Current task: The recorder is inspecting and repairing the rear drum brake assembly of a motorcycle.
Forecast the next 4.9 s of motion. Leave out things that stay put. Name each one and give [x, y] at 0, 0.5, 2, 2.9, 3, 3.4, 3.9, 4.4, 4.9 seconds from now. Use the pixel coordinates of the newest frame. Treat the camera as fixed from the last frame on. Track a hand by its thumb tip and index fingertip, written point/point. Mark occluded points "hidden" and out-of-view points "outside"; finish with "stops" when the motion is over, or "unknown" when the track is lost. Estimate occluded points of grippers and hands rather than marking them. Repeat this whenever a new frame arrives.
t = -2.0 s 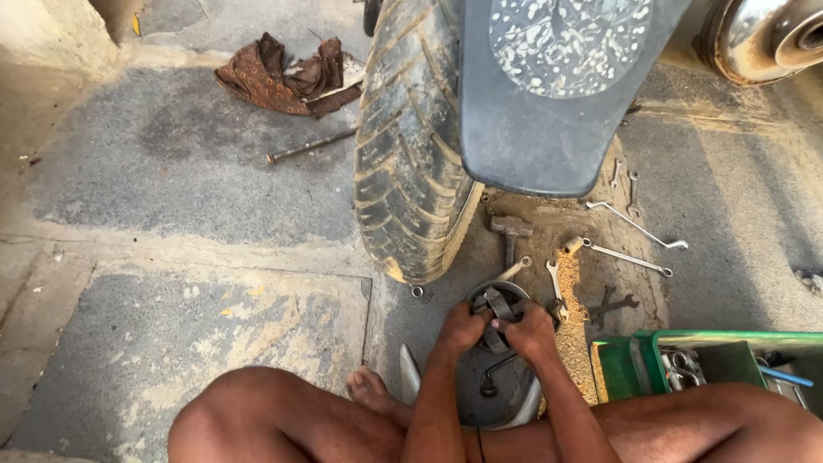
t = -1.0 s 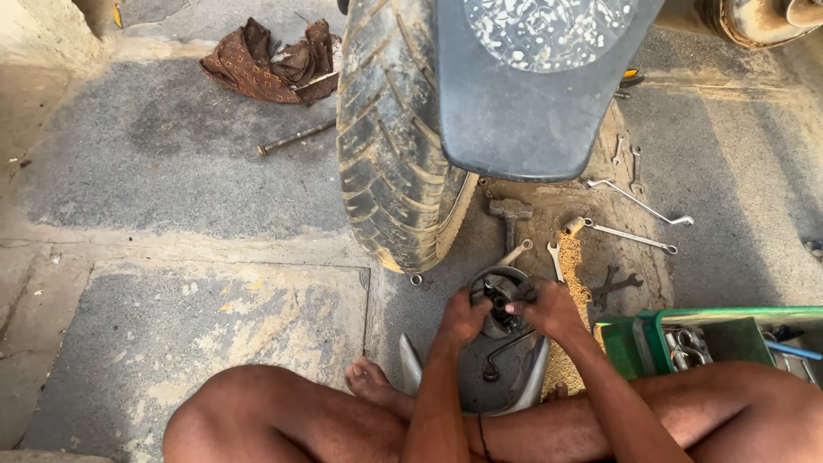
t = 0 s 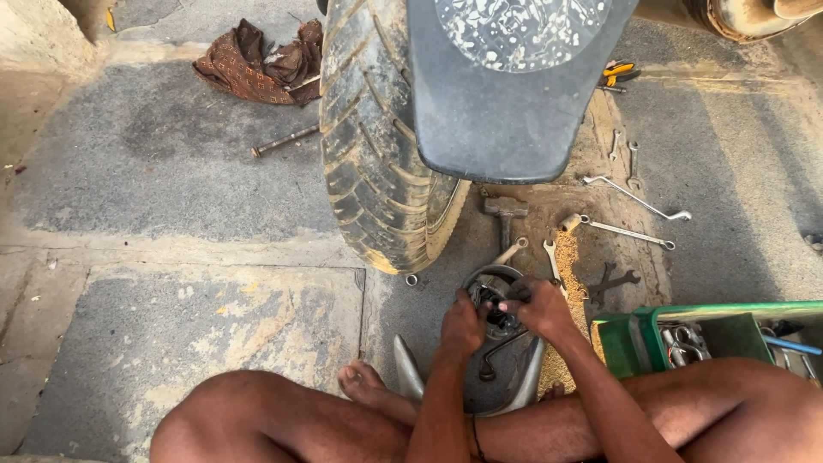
pair of curved brake shoes with springs: [491, 305] [490, 302] [492, 302] [489, 293] [489, 293] [491, 291] [491, 288] [487, 288] [485, 282]
round metal brake backing plate with lever: [495, 296] [495, 296] [495, 296] [502, 287] [503, 287] [505, 286] stops
left hand: [489, 304]/[466, 297] [481, 305]/[467, 301] [481, 316]/[467, 295] [484, 310]/[465, 271] stops
right hand: [502, 309]/[512, 297] [491, 315]/[509, 305] [488, 323]/[502, 315] [484, 318]/[501, 307] [485, 318]/[500, 306] [490, 311]/[505, 298] [492, 311]/[506, 290] [473, 299]/[490, 289] [471, 293]/[487, 279]

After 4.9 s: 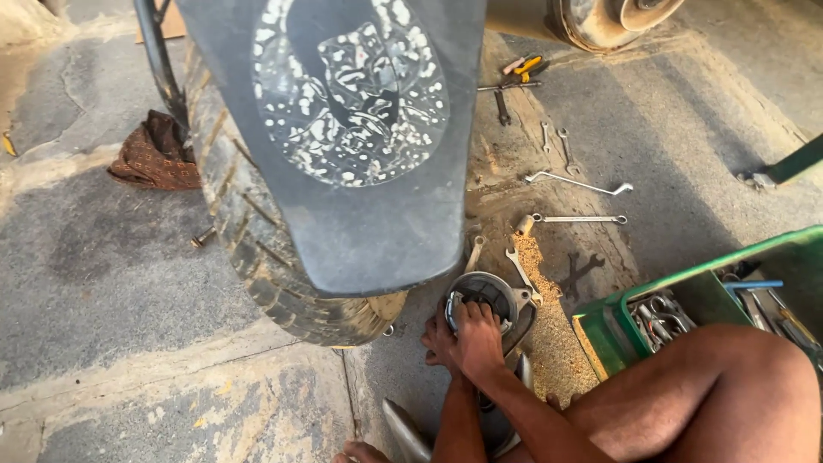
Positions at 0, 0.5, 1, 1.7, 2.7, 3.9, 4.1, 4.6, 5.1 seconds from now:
left hand: [466, 316]/[443, 302] [469, 316]/[442, 300] [476, 310]/[440, 300] [469, 310]/[439, 299] [468, 317]/[438, 297] [475, 315]/[445, 310] [476, 318]/[442, 308] [485, 312]/[438, 309] [478, 316]/[439, 304]
right hand: [448, 330]/[460, 310] [472, 349]/[470, 307] [472, 331]/[473, 307] [465, 340]/[478, 314] [465, 339]/[475, 323] [472, 323]/[478, 302] [481, 322]/[488, 298] [476, 318]/[484, 308] [485, 312]/[491, 299]

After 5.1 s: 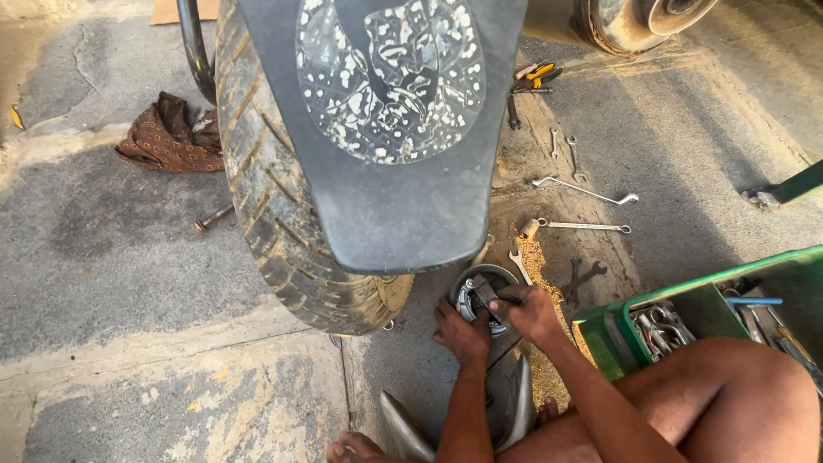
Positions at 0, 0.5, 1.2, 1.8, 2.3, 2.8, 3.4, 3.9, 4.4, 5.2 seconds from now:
pair of curved brake shoes with springs: [478, 298] [488, 290] stops
left hand: [485, 312]/[446, 298] [488, 305]/[448, 292] [494, 297]/[459, 292] [495, 302]/[461, 291] [496, 302]/[456, 286] [494, 303]/[452, 284] [470, 285]/[456, 281] [454, 284]/[459, 287] stops
right hand: [492, 307]/[498, 296] [504, 287]/[502, 282] [512, 273]/[511, 273] [510, 248]/[513, 281] [508, 246]/[513, 261] [505, 242]/[513, 265] [513, 241]/[514, 265] [512, 242]/[510, 272] [514, 245]/[512, 271] [514, 248]/[511, 262]

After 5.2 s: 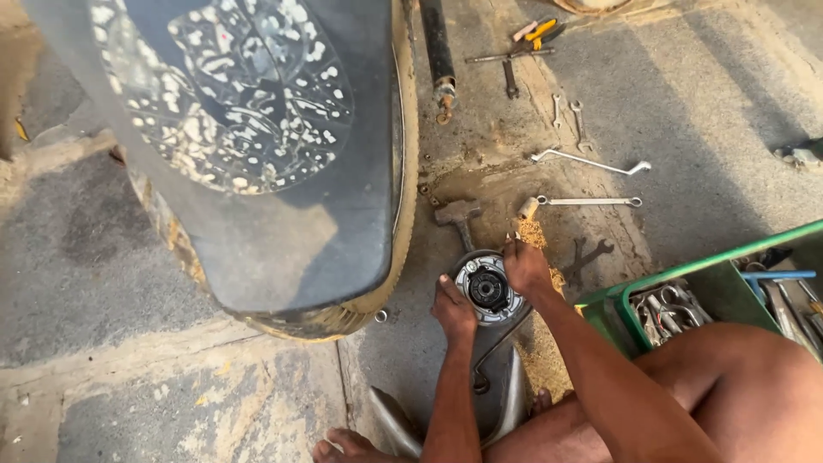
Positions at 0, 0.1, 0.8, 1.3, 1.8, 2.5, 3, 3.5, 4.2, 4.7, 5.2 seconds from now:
pair of curved brake shoes with springs: [487, 287] [486, 288] [487, 288] [464, 290] [461, 293] [465, 295] [468, 295] [471, 299] [470, 304] [470, 296] [479, 293]
round metal brake backing plate with lever: [487, 286] [486, 286] [487, 287] [478, 291] [483, 299] [485, 298] [477, 296] [472, 296] [472, 301] [474, 294] [482, 294]
left hand: [445, 276]/[452, 278] [445, 276]/[452, 276] [446, 275]/[450, 276] [476, 278]/[427, 285] [489, 298]/[434, 283] [483, 296]/[444, 282] [504, 300]/[436, 291] [452, 309]/[442, 310] [463, 307]/[436, 304] [469, 307]/[440, 306] [475, 310]/[443, 304]
right hand: [509, 239]/[508, 252] [510, 239]/[510, 254] [507, 240]/[509, 254] [499, 257]/[499, 261] [500, 273]/[496, 271] [494, 271]/[495, 265] [484, 264]/[503, 283] [495, 291]/[503, 299] [483, 311]/[506, 287] [486, 307]/[502, 276] [485, 305]/[514, 274]

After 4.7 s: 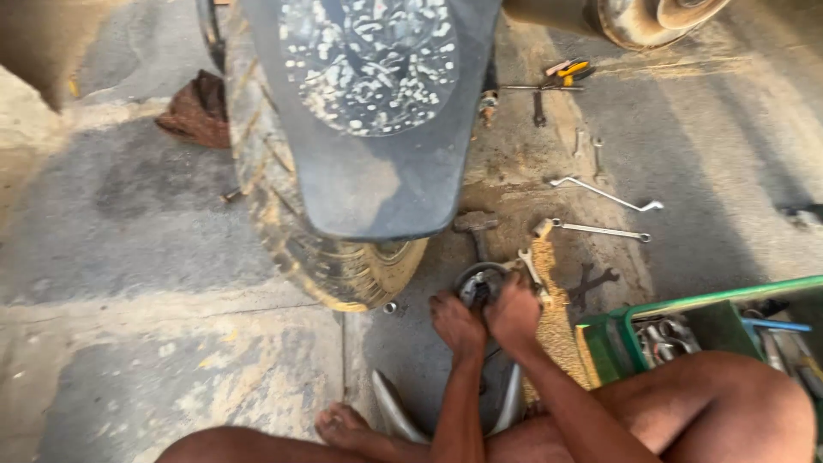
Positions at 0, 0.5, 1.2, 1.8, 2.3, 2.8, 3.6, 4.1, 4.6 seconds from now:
left hand: [477, 303]/[449, 298] [483, 306]/[453, 296] [492, 318]/[451, 284] [467, 295]/[468, 298] [456, 282]/[464, 288] [448, 280]/[468, 305] [473, 278]/[454, 287] [463, 268]/[447, 281] [455, 278]/[445, 276]
right hand: [493, 304]/[513, 277] [493, 302]/[523, 279] [484, 305]/[524, 279] [469, 307]/[492, 282] [479, 317]/[505, 271] [487, 312]/[509, 284] [497, 307]/[512, 268] stops

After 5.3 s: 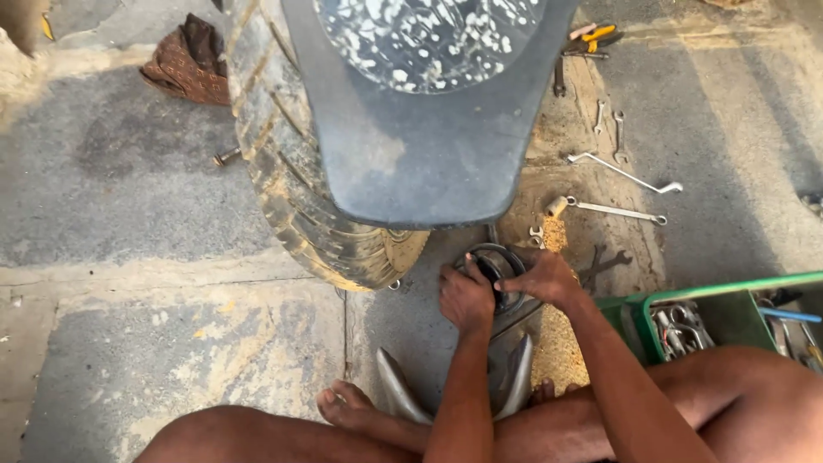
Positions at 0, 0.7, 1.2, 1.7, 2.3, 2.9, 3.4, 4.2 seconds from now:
left hand: [469, 256]/[454, 272] [461, 261]/[449, 277] [459, 264]/[449, 281] [455, 267]/[444, 276] [445, 264]/[426, 258] [441, 270]/[443, 266] [444, 271]/[445, 270] [447, 264]/[446, 268]
right hand: [499, 289]/[514, 249] [490, 297]/[508, 256] [484, 304]/[499, 250] [483, 301]/[506, 262] [486, 287]/[500, 249] [492, 295]/[506, 258] [491, 295]/[509, 254] [503, 288]/[511, 255]

